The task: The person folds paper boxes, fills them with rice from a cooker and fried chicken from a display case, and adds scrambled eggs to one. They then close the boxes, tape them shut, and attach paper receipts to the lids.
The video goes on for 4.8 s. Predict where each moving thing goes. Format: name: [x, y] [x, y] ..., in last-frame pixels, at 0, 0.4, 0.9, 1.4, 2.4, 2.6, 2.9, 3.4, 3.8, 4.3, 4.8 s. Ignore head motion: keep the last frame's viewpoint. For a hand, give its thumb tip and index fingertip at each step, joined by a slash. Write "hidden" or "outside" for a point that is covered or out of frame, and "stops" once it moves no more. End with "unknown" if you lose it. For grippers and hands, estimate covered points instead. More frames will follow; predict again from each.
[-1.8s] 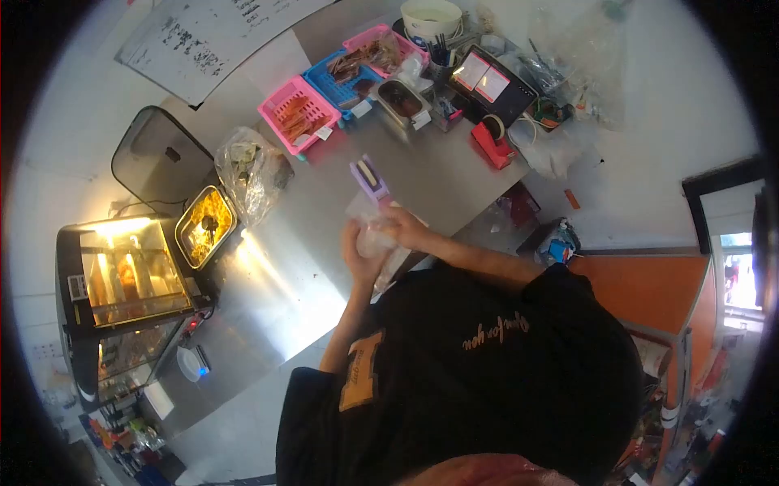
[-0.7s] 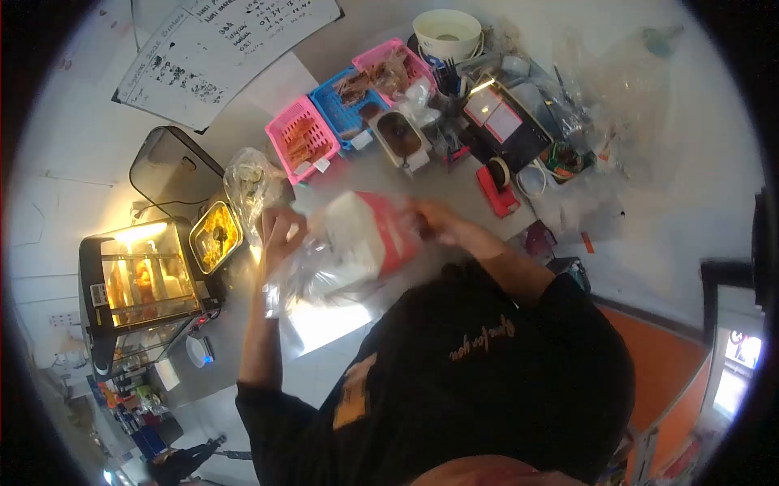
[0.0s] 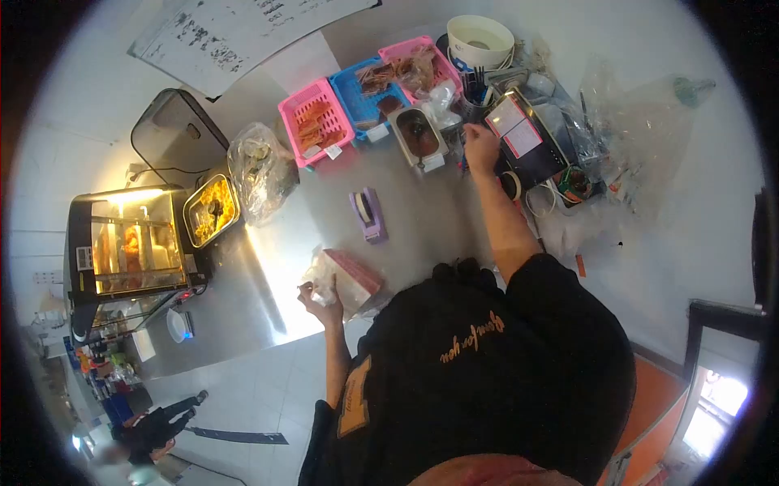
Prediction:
short paper receipt: hidden hidden hidden hidden hidden hidden hidden hidden outside outside [533, 473]
left hand: [328, 279]/[319, 282] [326, 301]/[326, 292] [320, 299]/[323, 290] [326, 291]/[330, 286] [324, 292]/[331, 289] [324, 298]/[324, 290] [317, 290]/[306, 279] [360, 315]/[322, 285] [448, 396]/[447, 371] [486, 446]/[498, 427] [478, 485]/[493, 472]
right hand: [464, 130]/[469, 128] [340, 257]/[341, 256] [338, 284]/[338, 283] [329, 284]/[333, 284] [334, 292]/[341, 287] [336, 284]/[341, 277] [341, 280]/[349, 274] [514, 369]/[519, 367] outside outside [540, 485]/[545, 481]

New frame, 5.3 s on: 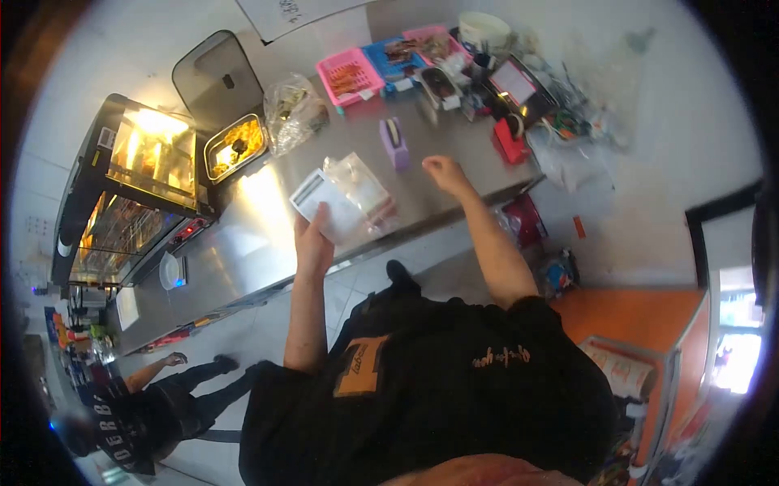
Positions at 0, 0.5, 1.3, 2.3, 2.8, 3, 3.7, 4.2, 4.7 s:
red and white food box in clear plastic bag: [362, 190] [362, 190] [362, 190] [360, 194] [357, 197] [397, 190] [683, 428] [697, 421] [690, 423]
short paper receipt: [324, 204] [347, 171] [356, 181] [358, 180] [365, 182] [431, 188] [691, 428] [704, 434] [700, 428]
left hand: [322, 205]/[321, 192] [347, 175]/[350, 170] [368, 186]/[371, 189] [373, 204]/[380, 213] [351, 192]/[344, 186] [392, 202]/[394, 194] unknown
right hand: [424, 169]/[427, 166] [409, 164]/[412, 164] [349, 156]/[356, 153] [405, 184]/[403, 190] [393, 226]/[404, 204] [403, 244]/[433, 200] [673, 439]/[683, 450] [683, 416]/[690, 416] [592, 469]/[590, 471]

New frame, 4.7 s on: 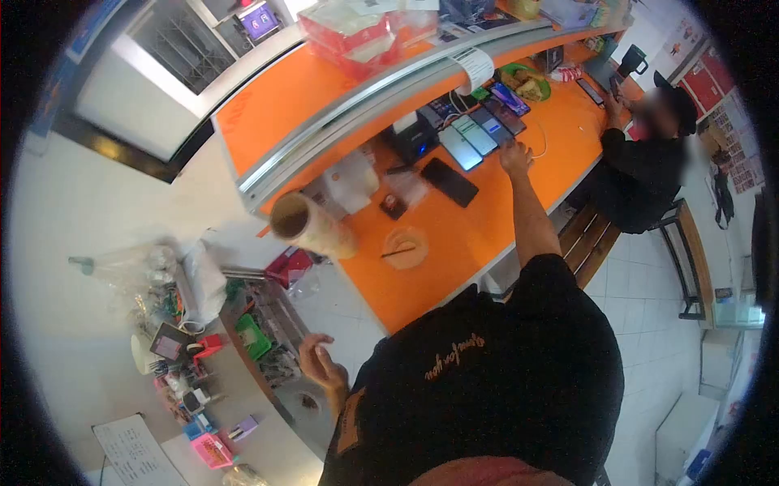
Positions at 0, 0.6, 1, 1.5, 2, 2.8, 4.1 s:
long printed order receipt: [405, 123] [452, 148] [438, 155] [382, 101] [343, 82] [401, 141] outside
left hand: [318, 345]/[322, 338] [439, 163]/[422, 140] [444, 166]/[426, 143] [362, 45]/[333, 42] [398, 132]/[384, 98] [389, 141]/[389, 106] outside
right hand: [501, 141]/[506, 139] [415, 106]/[415, 91] [468, 147]/[463, 144] [430, 146]/[418, 142] [390, 143]/[381, 147] [421, 150]/[416, 156] outside

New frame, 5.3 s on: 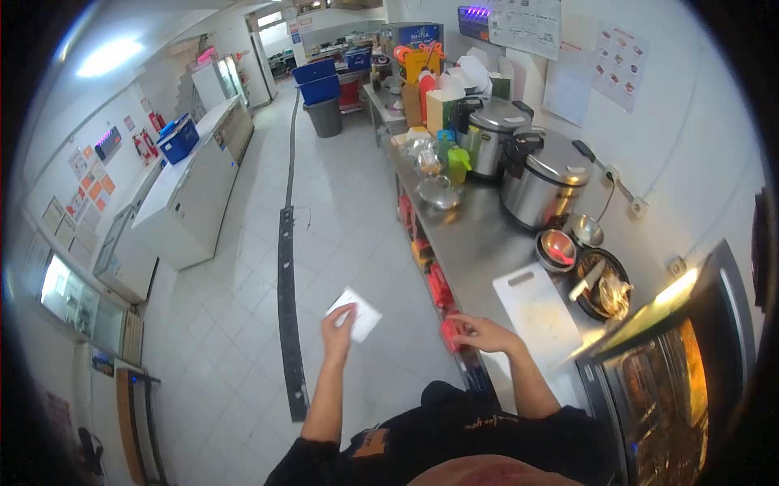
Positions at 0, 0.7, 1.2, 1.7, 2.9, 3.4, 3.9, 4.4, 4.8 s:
long printed order receipt: [354, 313] [427, 42] hidden hidden [460, 93] [520, 127] [510, 127] [501, 127] [493, 127]
open paper food box: hidden hidden [479, 62] [477, 58] [450, 238] [470, 221] stops
steel rice cooker lid: [554, 156] [554, 156] [554, 156] [554, 156] [554, 156] [553, 157] [570, 143] [586, 129] [554, 155]
wrapped white rice ball: hidden hidden hidden hidden hidden hidden hidden [559, 171] [476, 227]
left hand: [355, 312]/[354, 304] [436, 53]/[433, 46] [475, 69]/[475, 70] [477, 67]/[478, 68] [457, 99]/[466, 87] [517, 137]/[523, 137] unknown
right hand: [455, 340]/[452, 318] [475, 198]/[477, 204] [455, 154]/[455, 157] [435, 142]/[435, 148] [453, 253]/[452, 266] [507, 254]/[509, 263] unknown

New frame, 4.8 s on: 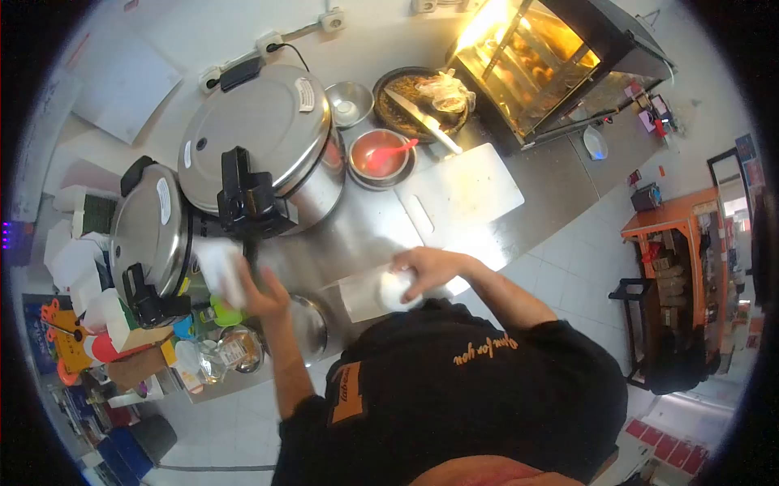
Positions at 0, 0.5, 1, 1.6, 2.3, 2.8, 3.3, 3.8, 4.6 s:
long printed order receipt: [223, 270] hidden hidden hidden [558, 163] [664, 130] [642, 98] hidden hidden
open paper food box: [370, 294] [394, 280] [549, 195] [556, 179] [556, 179] [556, 179] [556, 179] [574, 171] [572, 169]
wrapped white rice ball: [396, 288] [432, 289] [546, 195] [555, 187] [551, 183] [551, 183] [551, 183] [563, 178] [583, 168]
clear plastic glove: [444, 91] [444, 91] [444, 91] [447, 90] [524, 139] [621, 160] [640, 125] [611, 79] [641, 126]
sliding glass display case door: hidden hidden [625, 96] [625, 96] [625, 96] [635, 96] [604, 84] [584, 90] [584, 90]
left hand: [269, 263]/[242, 250] [360, 276]/[352, 280] [541, 201]/[533, 205] [445, 99]/[437, 93] [569, 179]/[560, 172] [657, 145]/[666, 133] [636, 114]/[644, 107] [632, 178]/[624, 162] [595, 181]/[590, 169]
right hand: [406, 300]/[397, 281] [455, 301]/[444, 281] [557, 193]/[564, 187] [569, 176]/[569, 170] [541, 148]/[525, 147] [630, 164]/[625, 162] [648, 129]/[643, 126] [612, 69]/[610, 70] [642, 124]/[638, 120]

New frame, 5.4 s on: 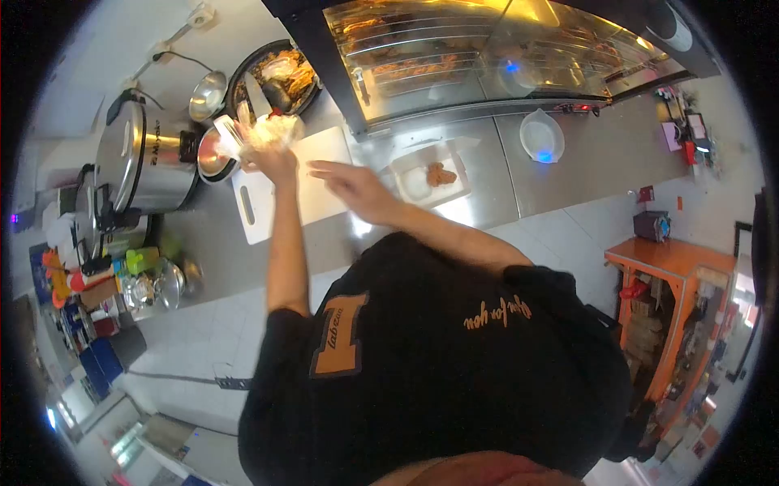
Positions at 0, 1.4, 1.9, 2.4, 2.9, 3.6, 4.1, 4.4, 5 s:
long printed order receipt: [230, 135] [393, 190] [382, 201] [296, 225] [266, 283] [287, 205] [363, 226] [377, 237] [366, 243]
open paper food box: [430, 175] [450, 174] [430, 182] stops
wrapped white rice ball: [416, 182] [445, 178] [425, 190] hidden hidden [417, 187] stops
clear plastic glove: [275, 132] hidden hidden [272, 79] [238, 91] [446, 171] [632, 89] [594, 46] [624, 72]
fried chicken piece: [439, 175] [496, 167] [475, 183] hidden hidden hidden [661, 96] [608, 50] hidden
left hand: [279, 132]/[240, 124] [408, 181]/[401, 183] [400, 195]/[392, 198] [300, 219]/[292, 214] [268, 280]/[265, 274] [292, 201]/[288, 192] [363, 216]/[354, 208] [382, 227]/[370, 222] [377, 239]/[368, 235]
right hand: [328, 189]/[313, 168] [511, 153]/[507, 150] [526, 137]/[524, 138] [294, 129]/[289, 121] [260, 83]/[239, 102] [439, 188]/[439, 179] [634, 85]/[638, 87] [593, 30]/[592, 27] [620, 66]/[616, 73]

